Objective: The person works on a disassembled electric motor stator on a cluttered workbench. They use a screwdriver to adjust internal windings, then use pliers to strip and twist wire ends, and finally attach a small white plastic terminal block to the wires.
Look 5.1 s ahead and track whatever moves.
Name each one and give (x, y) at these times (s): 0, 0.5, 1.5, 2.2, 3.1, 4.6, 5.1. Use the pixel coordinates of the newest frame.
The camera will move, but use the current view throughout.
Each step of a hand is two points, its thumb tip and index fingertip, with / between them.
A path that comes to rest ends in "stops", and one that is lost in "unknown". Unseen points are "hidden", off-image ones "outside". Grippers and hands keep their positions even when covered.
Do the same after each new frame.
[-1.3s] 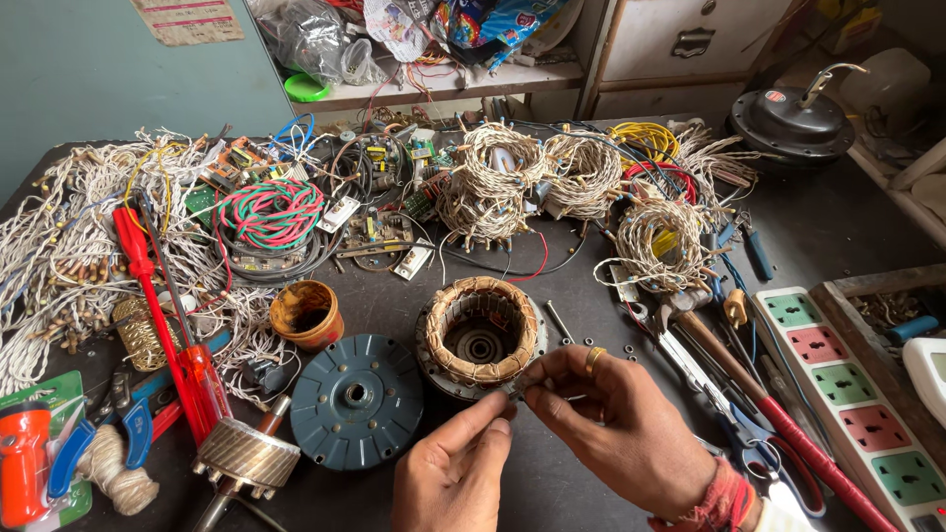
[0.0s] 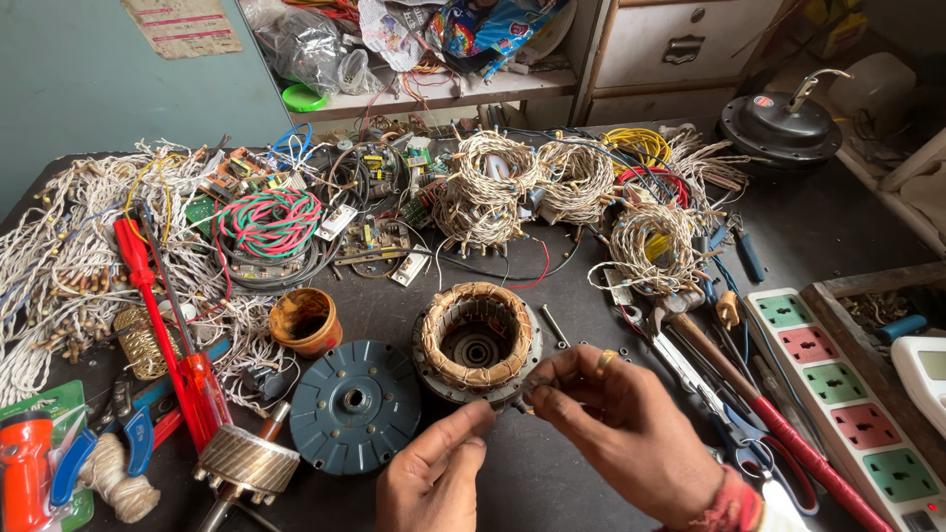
thin stator lead wires: hidden hidden hidden hidden (544, 404) (525, 408) (517, 402)
left hand: (476, 440)/(484, 408) (488, 434)/(499, 399) (456, 423)/(466, 385) (476, 425)/(497, 389) (496, 426)/(503, 411) (499, 431)/(516, 418) (500, 417)/(517, 397)
right hand: (543, 400)/(533, 389) (525, 402)/(518, 391) (543, 408)/(540, 397) (522, 406)/(523, 395) (557, 389)/(545, 366) (543, 406)/(531, 383) (522, 401)/(503, 382)

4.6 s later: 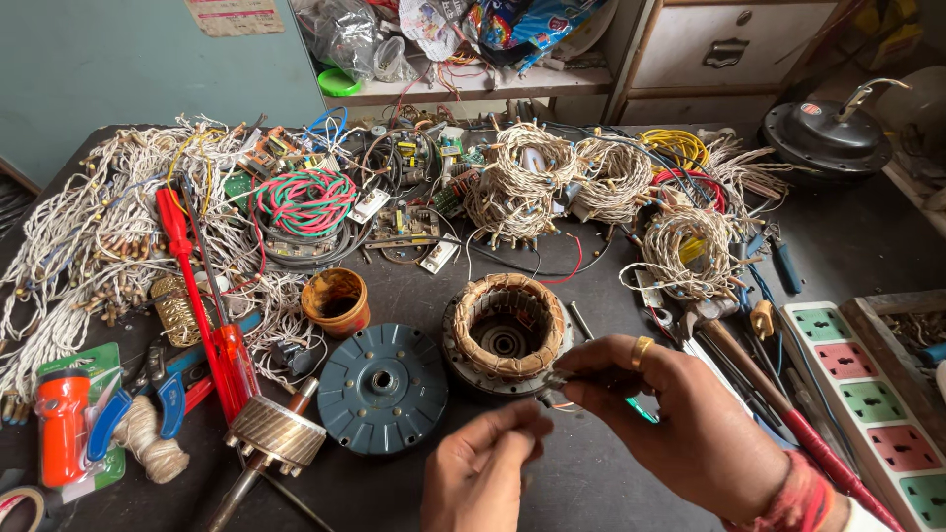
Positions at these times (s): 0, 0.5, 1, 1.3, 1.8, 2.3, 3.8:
thin stator lead wires: (556, 402) (546, 396) (538, 403) (553, 406) (532, 394) (534, 392) (557, 398)
left hand: (524, 424)/(540, 413) (527, 410)/(543, 392) (527, 426)/(538, 403) (518, 437)/(527, 423) (519, 416)/(527, 400) (519, 418)/(532, 398) (524, 408)/(551, 394)
right hand: (574, 401)/(563, 377) (553, 394)/(535, 374) (554, 408)/(536, 389) (574, 398)/(557, 378) (545, 397)/(531, 375) (547, 396)/(528, 371) (557, 384)/(529, 370)

